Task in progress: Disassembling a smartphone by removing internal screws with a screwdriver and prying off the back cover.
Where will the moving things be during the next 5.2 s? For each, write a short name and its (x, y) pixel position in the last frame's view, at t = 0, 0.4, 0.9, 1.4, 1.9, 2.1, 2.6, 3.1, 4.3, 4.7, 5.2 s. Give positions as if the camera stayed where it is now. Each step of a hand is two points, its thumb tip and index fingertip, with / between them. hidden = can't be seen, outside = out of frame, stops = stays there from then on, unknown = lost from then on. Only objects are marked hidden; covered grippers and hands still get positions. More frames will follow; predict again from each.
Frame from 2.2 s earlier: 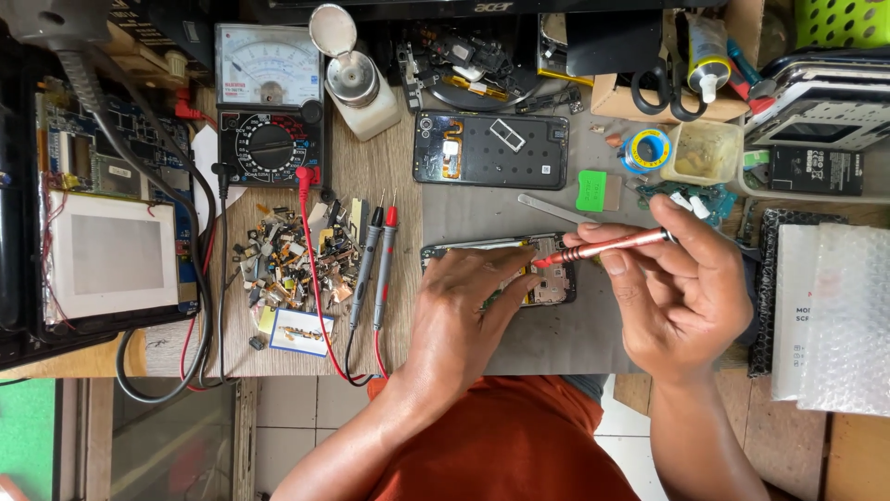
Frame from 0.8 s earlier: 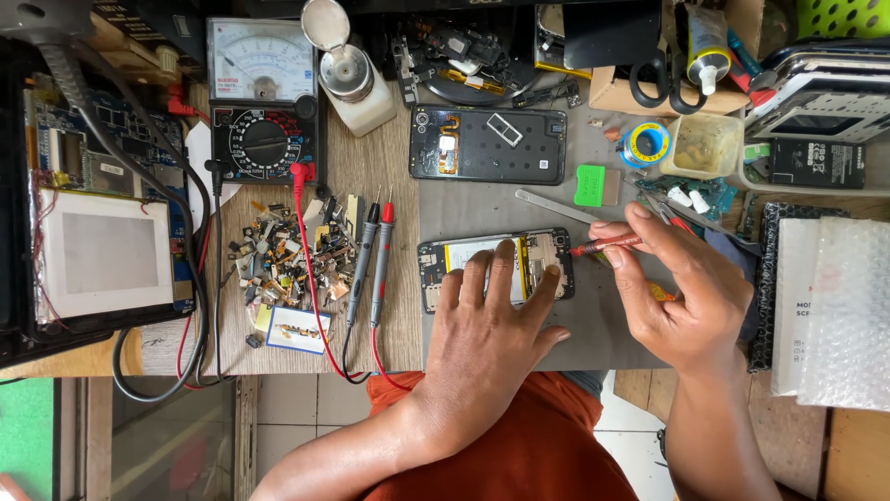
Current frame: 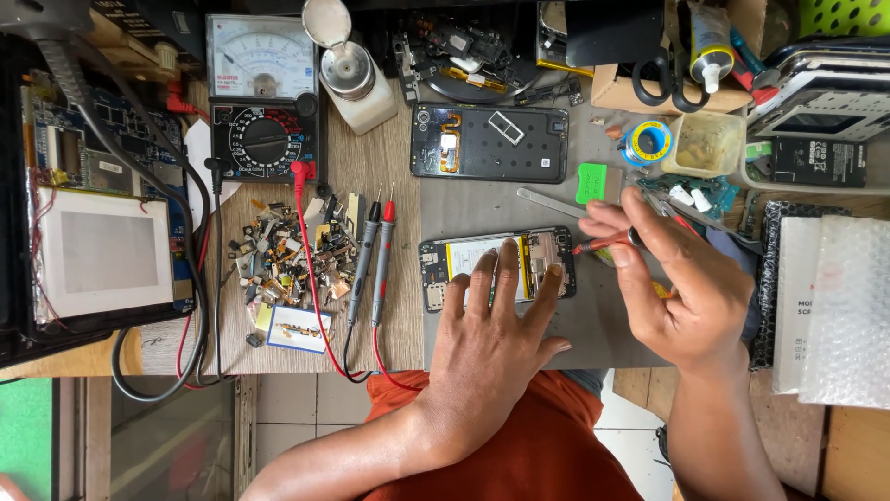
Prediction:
red precision screwdriver: (606, 242) (607, 243) (603, 246) (592, 248) (601, 242) (583, 250) (588, 247) (604, 242) (534, 195) (551, 191) (569, 207)
left hand: (563, 340)/(553, 268) (564, 341)/(554, 268) (565, 344)/(557, 269) (568, 341)/(559, 276) (570, 343)/(566, 283) (568, 344)/(566, 282) (567, 344)/(564, 281) (567, 342)/(564, 281) (535, 304)/(516, 270) (492, 262)/(485, 239) (497, 258)/(488, 239)
right hand: (621, 240)/(626, 199) (623, 250)/(622, 199) (612, 244)/(617, 212) (605, 236)/(624, 217) (621, 233)/(619, 203) (591, 234)/(615, 216) (606, 235)/(614, 221) (617, 234)/(623, 211) (540, 203)/(557, 160) (558, 199)/(584, 148) (581, 209)/(614, 154)

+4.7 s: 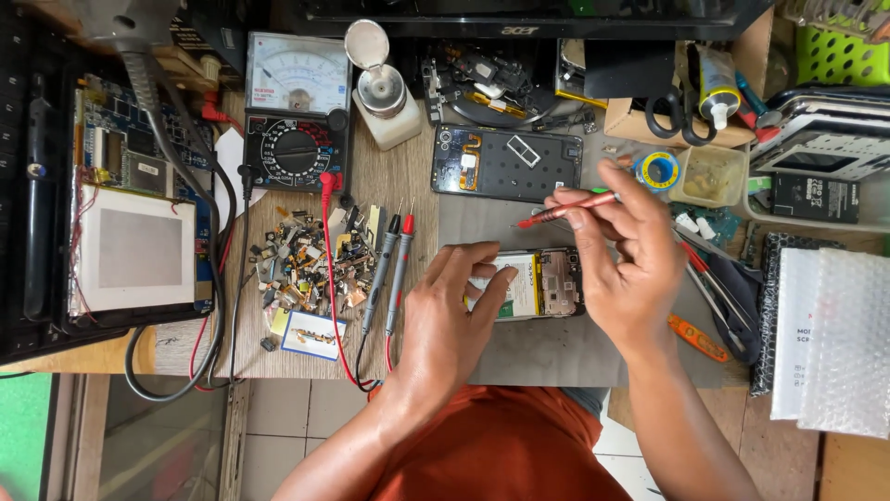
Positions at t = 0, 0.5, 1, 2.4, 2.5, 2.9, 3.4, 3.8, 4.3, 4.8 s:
red precision screwdriver: (570, 209) (586, 224) (577, 234) (641, 297) (642, 298) (638, 296) (626, 309) (627, 310) (612, 307) (611, 307)
left hand: (508, 274)/(500, 253) (512, 271)/(504, 253) (510, 270)/(508, 268) (558, 365)/(571, 304) (557, 370)/(571, 304) (560, 370)/(571, 304) (563, 373)/(575, 299) stops
right hand: (575, 217)/(604, 171) (598, 227)/(631, 178) (589, 236)/(615, 184) (651, 297)/(680, 275) (650, 297)/(680, 273) (645, 295)/(674, 267) (630, 312)/(643, 291) (638, 313)/(650, 285) (625, 304)/(649, 288) (626, 310)/(650, 292)

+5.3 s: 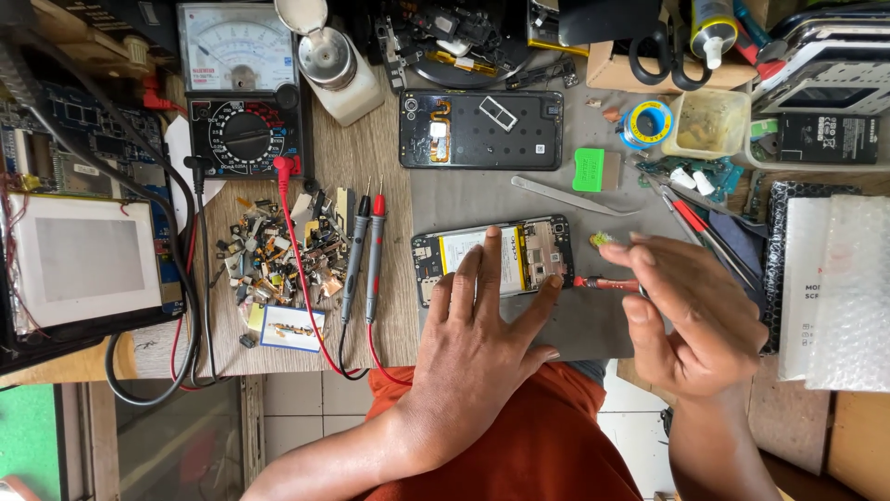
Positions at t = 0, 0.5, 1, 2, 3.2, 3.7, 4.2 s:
red precision screwdriver: (608, 284) (590, 284) (643, 207) (585, 197) (576, 226) (575, 234) (619, 246)
left hand: (555, 352)/(559, 273) (555, 351)/(560, 272) (554, 351)/(556, 279) (498, 273)/(485, 242) (502, 273)/(502, 267) (504, 274)/(504, 266) (537, 308)/(538, 272)
right hand: (628, 292)/(635, 258) (613, 287)/(604, 273) (653, 212)/(690, 172) (590, 202)/(635, 135) (583, 234)/(624, 168) (579, 247)/(623, 185) (624, 251)/(668, 207)

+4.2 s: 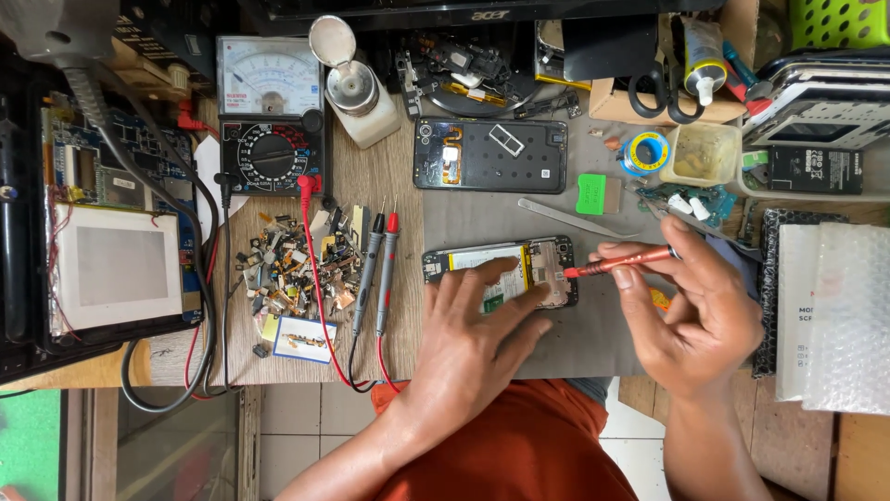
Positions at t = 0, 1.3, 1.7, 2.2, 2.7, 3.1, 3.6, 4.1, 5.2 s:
red precision screwdriver: (622, 262) (609, 281) (594, 280) (592, 279) (611, 275) (593, 280) (596, 278) (592, 278) (602, 178)
left hand: (544, 319)/(545, 286) (558, 341)/(549, 284) (558, 345)/(548, 285) (557, 348)/(550, 282) (555, 347)/(549, 283) (555, 350)/(551, 282) (556, 351)/(550, 282) (555, 351)/(551, 281) (546, 341)/(513, 288)
right hand: (626, 267)/(667, 226) (618, 275)/(641, 256) (608, 273)/(632, 255) (604, 279)/(622, 251) (628, 281)/(629, 240) (607, 279)/(629, 251) (600, 279)/(624, 255) (605, 275)/(619, 260) (610, 178)/(642, 135)

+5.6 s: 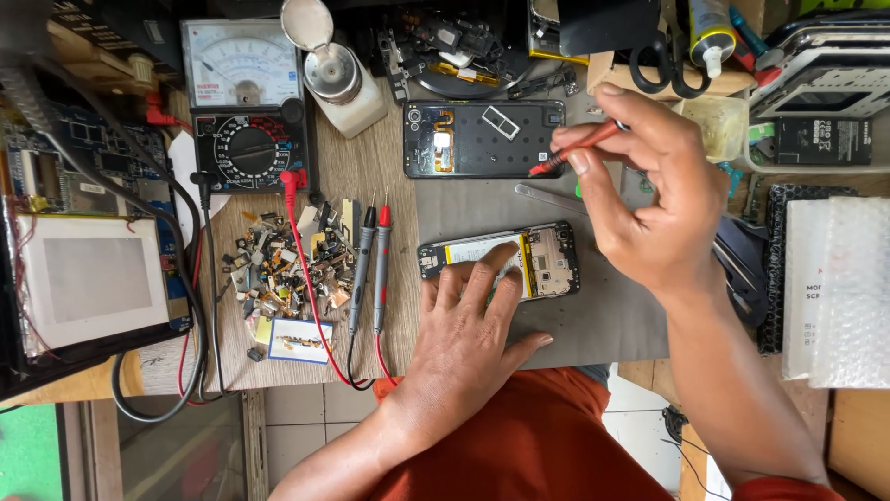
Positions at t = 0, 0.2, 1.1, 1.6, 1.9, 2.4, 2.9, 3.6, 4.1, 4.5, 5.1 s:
red precision screwdriver: (576, 147) (581, 103) (573, 122) (583, 152) (584, 155) (586, 157) (590, 156) (597, 158) (595, 160) (592, 165) (620, 231)
left hand: (549, 333)/(511, 284) (549, 333)/(510, 289) (531, 281)/(510, 240) (515, 242)/(520, 223) (517, 244)/(524, 229) (514, 245)/(523, 232) (514, 245)/(521, 238) (520, 243)/(520, 227) (527, 238)/(515, 237) (530, 241)/(518, 241) (557, 351)/(553, 360)
right hand: (584, 146)/(614, 99) (583, 112)/(618, 60) (574, 124)/(614, 66) (590, 148)/(612, 74) (589, 153)/(612, 78) (593, 154)/(616, 81) (596, 151)/(621, 80) (601, 161)/(636, 82) (602, 164)/(635, 82) (600, 171)/(635, 88) (622, 233)/(646, 193)

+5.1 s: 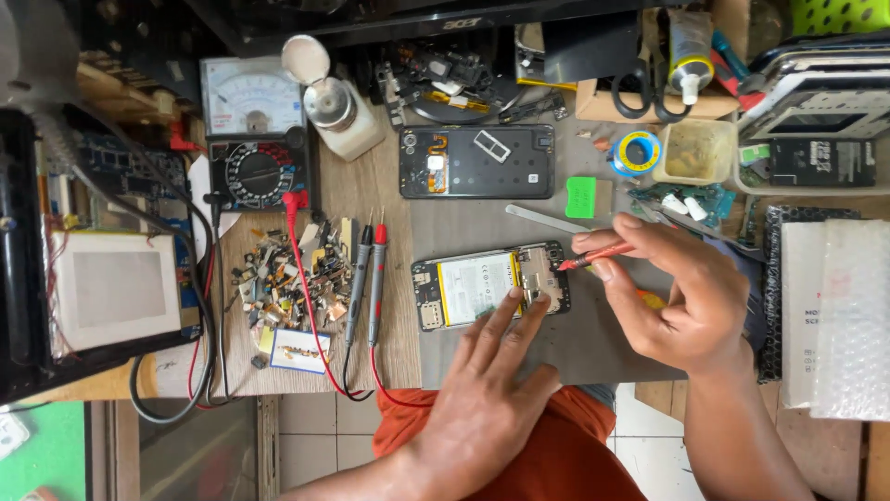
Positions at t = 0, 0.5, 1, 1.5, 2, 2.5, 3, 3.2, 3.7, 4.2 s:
red precision screwdriver: (598, 256) (583, 258) (578, 256) (517, 261) (402, 281) (403, 281) (381, 292) (369, 292) (361, 297) (377, 291)
opened smartphone with exposed battery: (491, 285) (493, 283) (493, 284) (494, 284) (476, 284) (472, 285) (448, 294) (449, 291) (444, 296) (441, 295)
left hand: (545, 371)/(540, 380) (546, 373)/(541, 383) (537, 372)/(535, 387) (547, 397)/(547, 384) (469, 371)/(465, 377) stops
right hand: (603, 258)/(619, 221) (594, 258)/(617, 216) (589, 255)/(615, 218) (531, 265)/(543, 221) (421, 284)/(398, 255) (419, 285)/(398, 256) (385, 291)/(372, 271) (393, 291)/(359, 267) (378, 287)/(361, 266) (402, 286)/(370, 265)

